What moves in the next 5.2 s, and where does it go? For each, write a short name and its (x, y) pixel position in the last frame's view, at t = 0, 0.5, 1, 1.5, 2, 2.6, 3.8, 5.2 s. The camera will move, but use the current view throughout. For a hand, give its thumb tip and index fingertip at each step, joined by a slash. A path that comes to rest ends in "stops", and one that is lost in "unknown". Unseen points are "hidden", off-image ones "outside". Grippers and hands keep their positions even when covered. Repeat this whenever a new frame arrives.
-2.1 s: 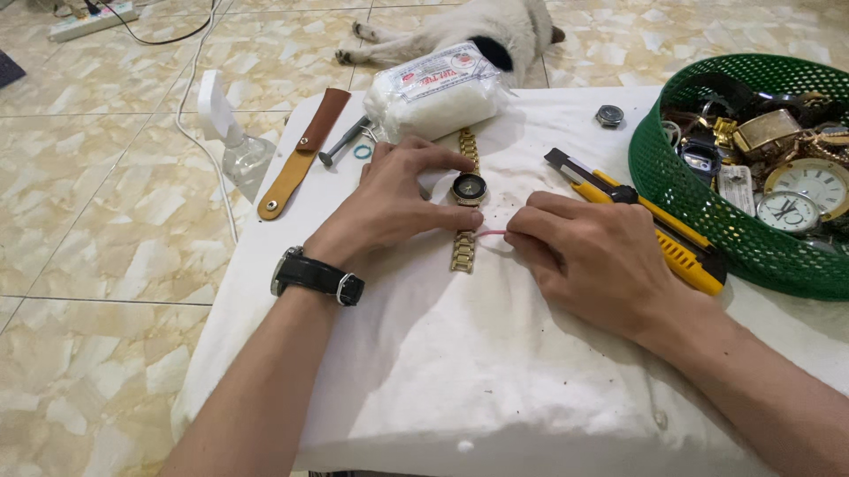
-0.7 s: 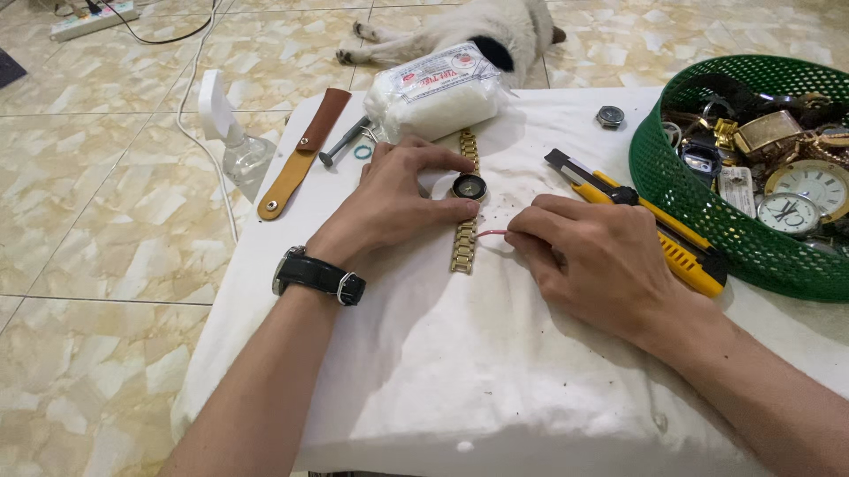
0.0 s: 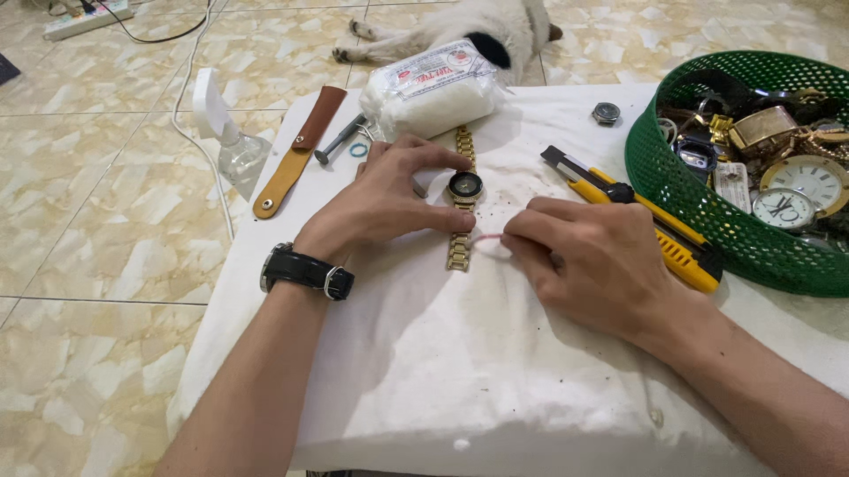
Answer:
right hand: (509, 233)/(509, 241) (505, 238)/(506, 243) (498, 225)/(501, 234) (495, 230)/(493, 242) (495, 232)/(500, 244) (489, 233)/(495, 245) (502, 238)/(504, 250) (496, 234)/(496, 247)

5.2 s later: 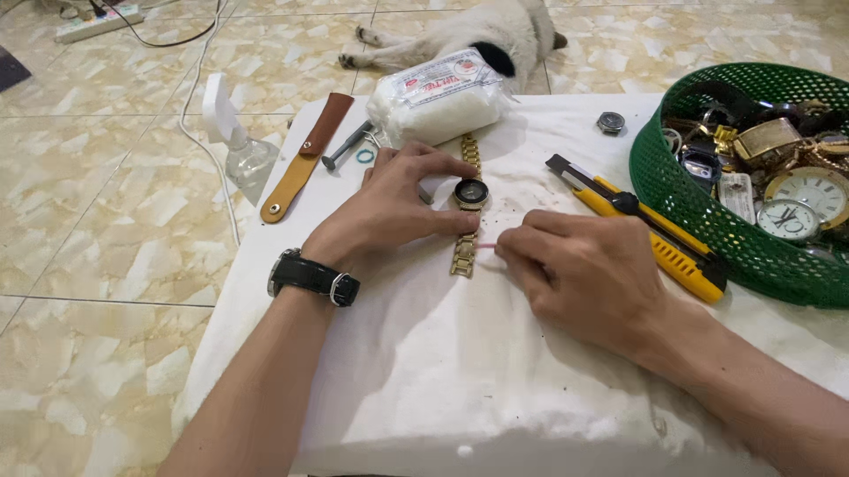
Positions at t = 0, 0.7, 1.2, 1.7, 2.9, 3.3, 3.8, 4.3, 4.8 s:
red curved tweezers: (490, 245) (484, 248) (488, 218) (486, 227) (489, 212) (485, 251) (483, 260) (485, 260) (496, 252)
left hand: (475, 226)/(481, 180) (472, 212)/(477, 177) (471, 209)/(478, 178) (461, 189)/(477, 171) (456, 185)/(478, 176) (469, 195)/(475, 149) (472, 212)/(469, 151) (476, 237)/(472, 145) (477, 239)/(472, 147)
right hand: (503, 241)/(502, 254) (497, 242)/(494, 258) (499, 214)/(497, 222) (500, 223)/(499, 237) (494, 213)/(500, 221) (501, 253)/(496, 262) (497, 261)/(491, 266) (496, 259)/(490, 263) (508, 253)/(501, 258)

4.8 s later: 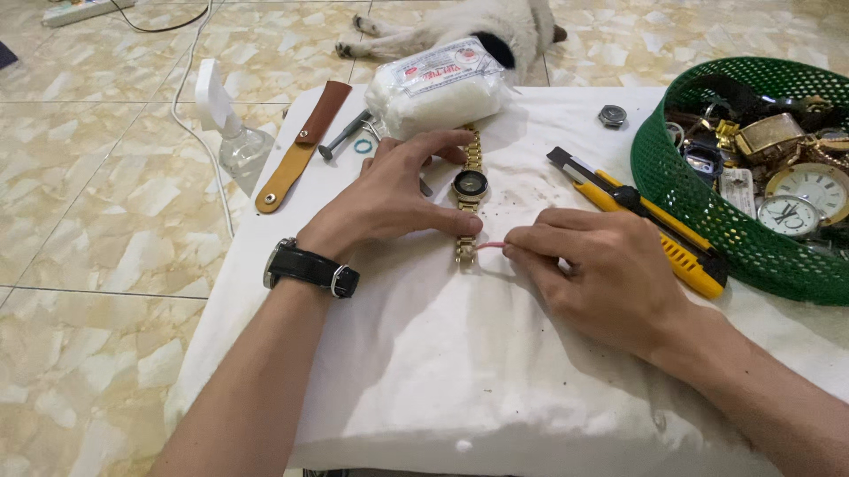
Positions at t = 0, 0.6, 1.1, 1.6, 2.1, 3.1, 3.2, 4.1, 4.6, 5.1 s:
red curved tweezers: (496, 245) (502, 228) (492, 235) (500, 204) (498, 207) (499, 215) (502, 207) (499, 219) stops
left hand: (477, 232)/(471, 138) (475, 217)/(472, 138) (468, 202)/(472, 143) (465, 201)/(470, 141) (465, 204)/(470, 143) (470, 208)/(468, 142) (470, 209)/(468, 142) (463, 207)/(469, 146) (481, 217)/(469, 143) (482, 216)/(466, 143)
right hand: (508, 246)/(501, 251) (515, 230)/(510, 236) (508, 239)/(500, 240) (512, 205)/(509, 212) (512, 206)/(509, 215) (512, 212)/(502, 211) (517, 205)/(506, 208) (514, 216)/(504, 216) (514, 216)/(508, 207) (514, 222)/(510, 207)

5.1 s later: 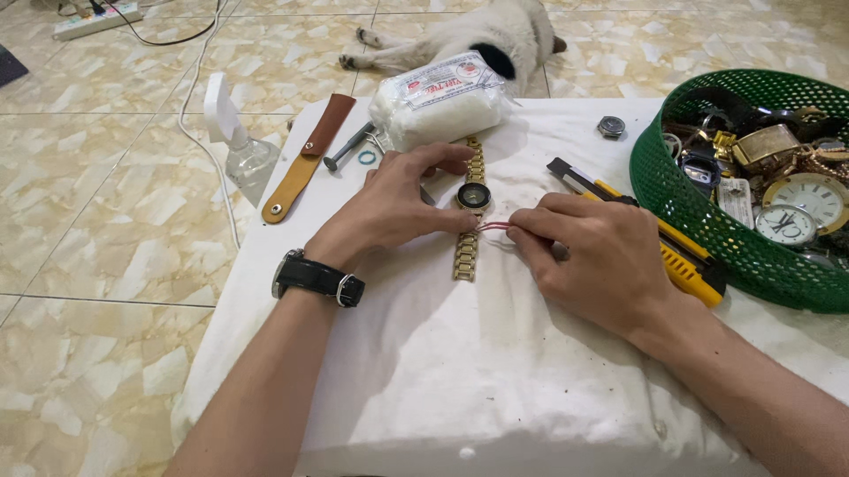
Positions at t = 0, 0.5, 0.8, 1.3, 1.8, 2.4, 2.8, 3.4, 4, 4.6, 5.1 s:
red curved tweezers: (500, 225) (498, 226) (498, 238) (497, 237) (489, 229) (487, 235) (497, 235) (485, 236) (496, 234) (493, 244) (486, 242)
right hand: (516, 232)/(511, 217) (508, 237)/(510, 227) (508, 246)/(511, 240) (511, 241)/(512, 242) (495, 235)/(505, 230) (495, 245)/(502, 241) (506, 250)/(518, 246) (494, 249)/(504, 244) (508, 253)/(514, 242) (497, 250)/(508, 245) (499, 250)/(505, 245)

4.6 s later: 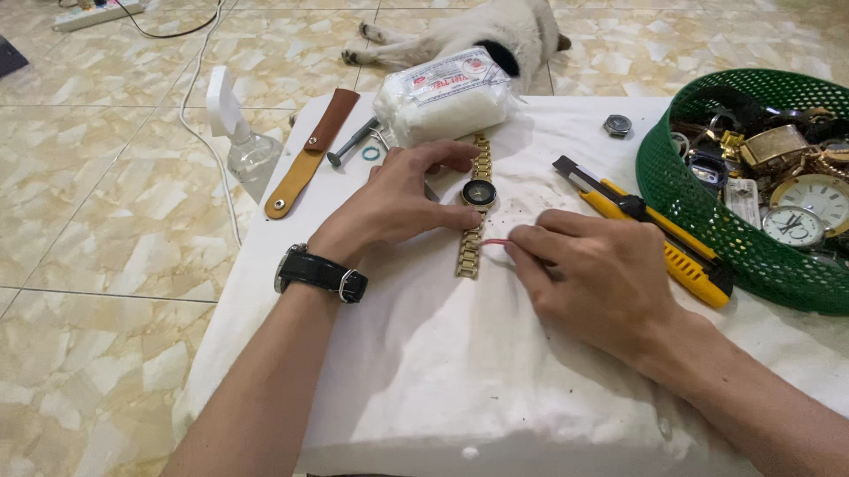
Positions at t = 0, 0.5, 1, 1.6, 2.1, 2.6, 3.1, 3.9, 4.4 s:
gold metal-band wristwatch: (479, 195) (480, 195) (480, 195) (479, 195) (480, 194) (483, 196) (499, 182) (498, 180) (513, 170)
red curved tweezers: (500, 241) (493, 238) (492, 243) (488, 243) (511, 228) (524, 214) (538, 199) (551, 188) (554, 184)
left hand: (489, 224)/(474, 153) (487, 223)/(474, 155) (489, 222)/(475, 156) (488, 223)/(474, 155) (483, 214)/(480, 150) (480, 256)/(453, 213) (510, 232)/(496, 179) (512, 213)/(509, 142) (520, 196)/(530, 144)
right hand: (505, 247)/(515, 242) (506, 247)/(512, 242) (503, 255)/(509, 248) (498, 259)/(509, 256) (524, 236)/(522, 231) (537, 208)/(533, 221) (549, 202)/(543, 205) (565, 191)/(560, 188) (569, 190)/(560, 188)

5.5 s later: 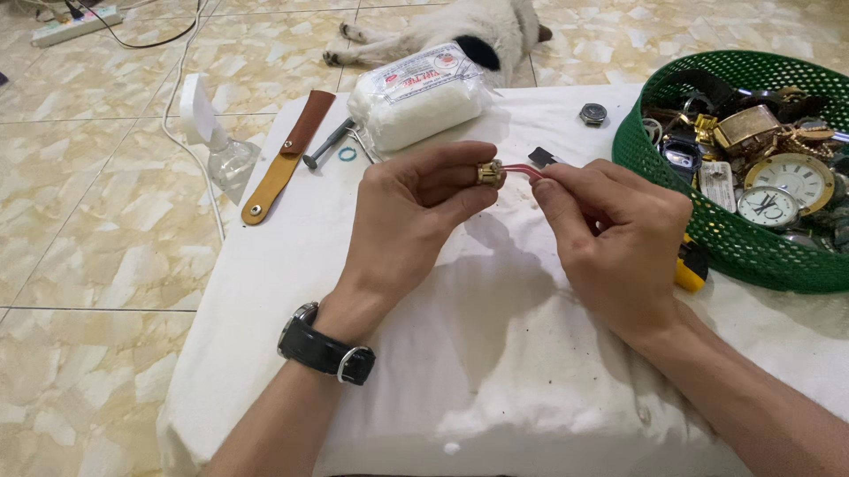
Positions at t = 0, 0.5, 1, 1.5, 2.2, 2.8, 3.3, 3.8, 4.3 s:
gold metal-band wristwatch: (488, 174) (485, 174) (487, 177) (485, 175) (447, 185) (446, 182) (445, 182) (449, 184) (518, 196)
red curved tweezers: (527, 171) (527, 172) (526, 176) (525, 174) (534, 206) (543, 210) (544, 216) stops
left hand: (498, 195)/(497, 153) (497, 192)/(494, 158) (499, 195)/(496, 163) (500, 192)/(494, 161) (519, 207)/(508, 183) (525, 210)/(516, 187) (521, 211)/(513, 187) (531, 216)/(527, 191) (531, 217)/(524, 179)
right hand: (539, 174)/(535, 179) (538, 177)/(532, 176) (542, 175)/(539, 179) (542, 172)/(541, 176) (543, 221)/(541, 228) (545, 228)/(557, 255) (545, 235)/(555, 258) (554, 232)/(562, 261) (554, 229)/(560, 260)

